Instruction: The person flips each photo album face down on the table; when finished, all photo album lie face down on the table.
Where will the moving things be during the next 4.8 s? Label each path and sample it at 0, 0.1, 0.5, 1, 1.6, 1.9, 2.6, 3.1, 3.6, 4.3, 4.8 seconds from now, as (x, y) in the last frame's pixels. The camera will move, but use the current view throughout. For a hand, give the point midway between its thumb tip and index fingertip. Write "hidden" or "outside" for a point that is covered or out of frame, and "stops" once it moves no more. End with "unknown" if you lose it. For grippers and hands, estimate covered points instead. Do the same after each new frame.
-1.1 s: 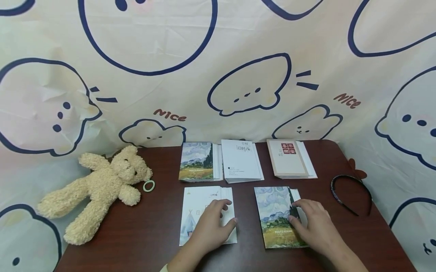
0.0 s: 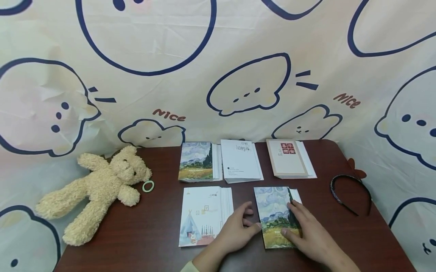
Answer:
photo album with wheat field painting cover and green spine: (282, 217) (282, 217) (281, 217) (280, 217) (277, 215) (275, 214) (268, 212) (261, 211) (254, 210) (257, 209) (263, 209)
left hand: (252, 213) (253, 213) (258, 217) (255, 220) (254, 216) (254, 214) (251, 209) (248, 207) (246, 203) (250, 203) (254, 204)
right hand: (279, 215) (278, 215) (278, 216) (277, 217) (275, 216) (273, 215) (265, 213) (261, 211) (256, 212) (260, 205) (266, 204)

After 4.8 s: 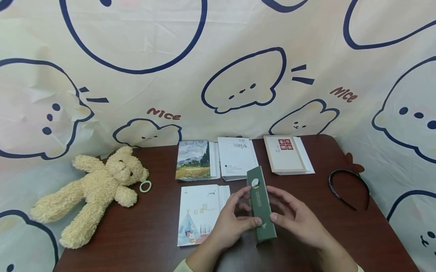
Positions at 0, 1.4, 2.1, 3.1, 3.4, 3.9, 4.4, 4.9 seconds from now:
photo album with wheat field painting cover and green spine: (261, 207) (278, 210) (282, 212) stops
left hand: (252, 202) (259, 213) (259, 214) (258, 214) (258, 214) (258, 215) (251, 212) (235, 209)
right hand: (264, 201) (291, 202) (301, 205) (299, 211) (300, 211) (299, 212) (294, 207) (281, 199)

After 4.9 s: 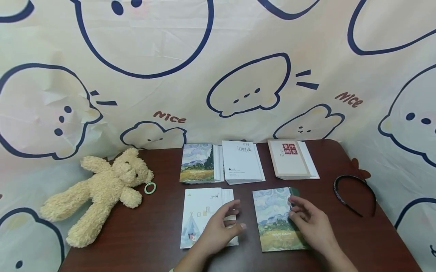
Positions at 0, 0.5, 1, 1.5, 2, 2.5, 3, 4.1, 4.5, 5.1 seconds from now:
white photo album with tent illustration and blue spine: (208, 218) (208, 218) (208, 218) (208, 218) (208, 218) (208, 217) (203, 219) (194, 219) stops
left hand: (238, 212) (220, 210) (202, 212) (188, 212) (184, 216) (183, 215) (176, 214) (167, 218) (171, 216) (173, 213)
right hand: (285, 203) (262, 206) (239, 211) (220, 213) (211, 216) (210, 219) (207, 219) (199, 221) (198, 223) (195, 225)

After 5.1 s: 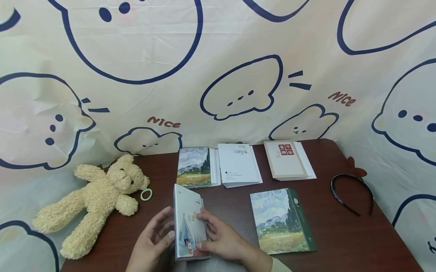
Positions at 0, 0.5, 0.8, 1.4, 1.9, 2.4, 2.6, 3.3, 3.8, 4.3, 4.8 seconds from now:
white photo album with tent illustration and blue spine: (191, 224) (188, 224) (187, 227) (186, 227) (192, 226) (198, 226) (201, 226) (207, 227) (211, 227) stops
left hand: (169, 219) (171, 219) (175, 220) (180, 222) (189, 221) (195, 221) (198, 221) (192, 223) (192, 224) (193, 222) (194, 221)
right hand: (192, 231) (189, 230) (190, 231) (194, 225) (200, 217) (208, 215) (212, 215) (221, 216) (227, 218) (230, 220) (232, 224)

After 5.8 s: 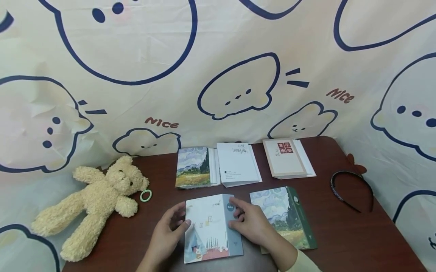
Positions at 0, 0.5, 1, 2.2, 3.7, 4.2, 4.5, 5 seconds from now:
photo album with wheat field painting cover and green spine: (197, 167) (197, 167) (197, 167) (196, 169) (188, 171) (184, 171) (181, 170) (178, 171)
left hand: (184, 211) (178, 199) (174, 192) (174, 180) (164, 180) (163, 178) stops
right hand: (225, 209) (215, 198) (205, 191) (194, 180) (191, 180) (187, 178) (185, 180) (181, 182)

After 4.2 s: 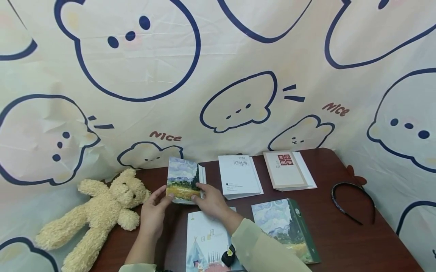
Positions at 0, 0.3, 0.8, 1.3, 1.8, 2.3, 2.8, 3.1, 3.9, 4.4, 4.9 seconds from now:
left hand: (165, 189) (165, 188) (167, 187) (168, 187) (170, 186) (168, 184) (172, 186) (176, 188) (189, 198) (187, 198) (182, 199)
right hand: (190, 189) (187, 191) (183, 193) (180, 193) (177, 192) (178, 187) (183, 183) (185, 182) (194, 182) (195, 184) (194, 186)

